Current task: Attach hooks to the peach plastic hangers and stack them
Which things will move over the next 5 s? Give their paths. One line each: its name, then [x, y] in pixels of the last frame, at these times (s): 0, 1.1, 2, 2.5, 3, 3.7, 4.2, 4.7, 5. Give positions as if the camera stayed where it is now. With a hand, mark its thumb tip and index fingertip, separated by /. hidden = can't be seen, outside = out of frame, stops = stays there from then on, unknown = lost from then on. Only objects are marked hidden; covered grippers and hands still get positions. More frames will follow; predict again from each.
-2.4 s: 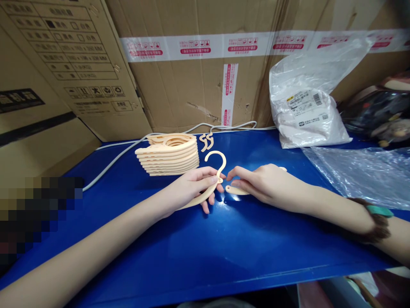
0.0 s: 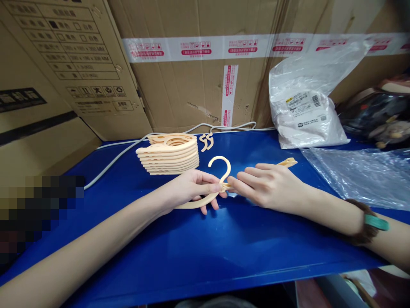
peach folding hanger with hook: [217, 192] [215, 191] [216, 190] [218, 189] [221, 187] [226, 183] [227, 183] [241, 181] [245, 181]
peach hanger arm: [258, 175] [254, 176] [252, 181] [253, 181] [242, 185] hidden hidden hidden hidden
left hand: [227, 186]/[227, 197] [227, 184]/[226, 193] [224, 184]/[230, 191] [226, 185]/[229, 196] [229, 188]/[226, 201] [232, 188]/[226, 199] [231, 187]/[227, 199] [227, 198]/[228, 197] [226, 197]/[227, 195]
right hand: [236, 186]/[237, 185] [227, 193]/[237, 191] [228, 195]/[235, 196] [229, 195]/[234, 196] [229, 196]/[238, 193] [230, 189]/[228, 173] [230, 191]/[226, 181] [234, 176]/[238, 176] [243, 171]/[243, 173]

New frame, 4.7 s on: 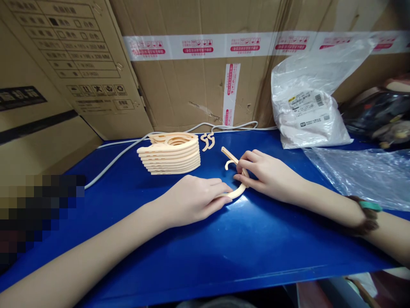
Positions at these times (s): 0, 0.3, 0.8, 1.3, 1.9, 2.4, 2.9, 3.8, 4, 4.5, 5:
peach folding hanger with hook: [243, 181] [247, 181] [247, 180] [251, 178] [253, 177] [253, 183] [252, 183] [254, 173] stops
small peach clip hook: [212, 141] [212, 141] [212, 141] [213, 137] [222, 148] [229, 172] [229, 178] [226, 171] [226, 173] [229, 172] [230, 168]
small peach clip hook: [206, 142] [206, 142] [206, 142] [206, 139] [214, 149] [216, 164] [216, 170] [213, 161] stops
left hand: [229, 198]/[230, 198] [229, 198]/[229, 195] [228, 192]/[232, 185] [242, 149]/[221, 141] [246, 171]/[227, 156] [240, 198]/[236, 190] [228, 189]/[229, 178] [228, 182]/[231, 179] [228, 182]/[232, 182] [233, 181]/[238, 184] [234, 176]/[239, 166]
right hand: [236, 176]/[240, 176] [246, 171]/[245, 173] [247, 169]/[246, 170] [253, 169]/[251, 169] [254, 167]/[257, 167] [252, 169]/[254, 168] [249, 169]/[250, 167] [234, 203]/[235, 201] [234, 203]/[234, 198] [237, 192]/[234, 189] [239, 193]/[235, 192]

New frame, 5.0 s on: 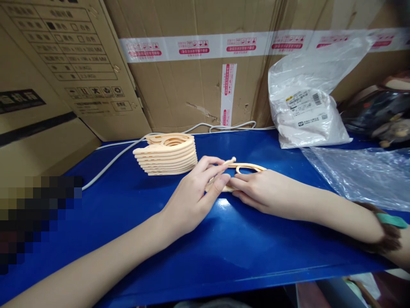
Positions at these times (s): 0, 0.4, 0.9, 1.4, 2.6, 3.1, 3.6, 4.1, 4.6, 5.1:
peach folding hanger with hook: [249, 173] [252, 164] [251, 163] [252, 162] [250, 163] [249, 163] [249, 162] [251, 162] [248, 160] [246, 160]
small peach clip hook: [222, 169] [222, 146] [234, 218] [240, 240] [241, 213] [239, 215] [237, 217] [216, 173] [214, 174] [211, 181]
left hand: [227, 176]/[234, 166] [221, 176]/[230, 152] [225, 176]/[228, 153] [235, 193]/[229, 196] [238, 220]/[245, 207] [234, 214]/[244, 208] [241, 204]/[234, 204] [220, 176]/[214, 183] [214, 173]/[210, 187] [220, 186]/[209, 188]
right hand: [234, 193]/[231, 192] [234, 186]/[234, 186] [236, 185]/[233, 183] [237, 184]/[235, 182] [238, 186]/[228, 179] [237, 187]/[228, 180] [238, 185]/[227, 180] [235, 183]/[230, 178] [234, 183]/[226, 176] [234, 185]/[225, 178]

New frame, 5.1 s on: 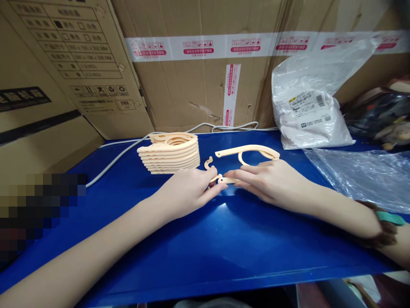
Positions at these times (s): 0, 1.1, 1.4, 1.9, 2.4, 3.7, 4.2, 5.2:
peach folding hanger with hook: [250, 160] [245, 172] [245, 169] [248, 160] [247, 161] [244, 169] [238, 165] [245, 178]
small peach clip hook: [215, 180] [223, 182] [222, 183] [217, 181] [215, 181] [216, 187] [216, 191] [217, 199]
left hand: [224, 185]/[212, 187] [227, 185]/[213, 178] [227, 186]/[215, 182] [223, 186]/[211, 187] [222, 185]/[212, 182] [222, 188]/[210, 192] [227, 193]/[213, 196] [219, 204]/[217, 207]
right hand: [237, 184]/[228, 177] [241, 189]/[226, 188] [240, 189]/[224, 188] [240, 184]/[224, 178] [237, 186]/[224, 178] [238, 189]/[221, 185] [238, 181]/[234, 173] [248, 165]/[240, 167]

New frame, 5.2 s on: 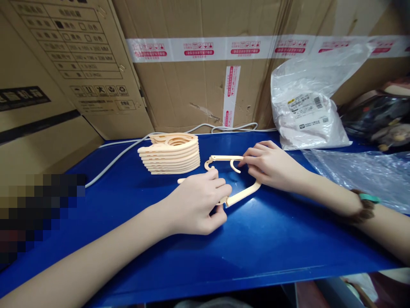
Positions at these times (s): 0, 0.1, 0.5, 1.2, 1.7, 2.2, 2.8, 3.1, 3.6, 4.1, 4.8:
peach folding hanger with hook: [245, 178] [246, 178] [246, 177] [247, 178] [243, 180] [244, 188] [244, 193] [240, 204] [234, 210] [232, 214] [213, 197]
small peach clip hook: [218, 199] [208, 181] [236, 181] [238, 184] [232, 194] [234, 195] [236, 197] [226, 197] hidden hidden hidden
small peach clip hook: [209, 166] [209, 166] [209, 166] [209, 166] [209, 166] [209, 166] [209, 166] [209, 166] [209, 166] [219, 161] [233, 162]
left hand: [220, 204]/[218, 207] [218, 205]/[220, 208] [217, 187]/[225, 194] [232, 203]/[226, 198] [227, 199]/[226, 201] [227, 198]/[231, 200] [230, 199]/[227, 199] [232, 203]/[223, 199] [224, 197]/[221, 198] [227, 202]/[226, 200] [214, 183]/[224, 186]
right hand: [248, 165]/[240, 168] [247, 165]/[240, 167] [248, 162]/[241, 162] [246, 164]/[239, 165] [244, 171]/[240, 173] [242, 186]/[250, 190] [242, 194]/[262, 197] [240, 209]/[254, 211] [234, 184]/[226, 182] [233, 187]/[219, 169] [238, 172]/[232, 162]

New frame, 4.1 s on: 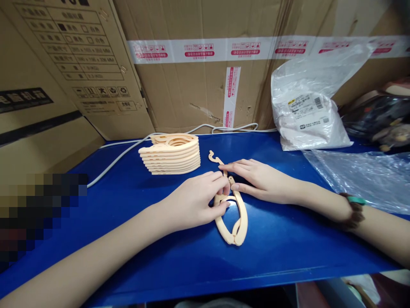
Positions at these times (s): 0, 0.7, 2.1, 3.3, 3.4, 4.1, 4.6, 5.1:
peach folding hanger with hook: [232, 214] [213, 197] [211, 193] [218, 193] [221, 195] [221, 179] stops
small peach clip hook: [218, 162] [233, 162] [237, 168] [241, 169] [241, 170] [239, 171] [241, 173] [242, 174]
left hand: [227, 202]/[226, 200] [214, 184]/[224, 187] [207, 182]/[218, 191] [235, 205]/[228, 199] [233, 204]/[226, 203] [227, 184]/[224, 188] [227, 181]/[227, 184] [227, 184]/[229, 186]
right hand: [233, 187]/[219, 169] [239, 172]/[232, 162] [236, 183]/[231, 167] [245, 170]/[234, 166] [242, 171]/[233, 168] [240, 176]/[238, 177] [236, 183]/[233, 180] [235, 182]/[227, 181]

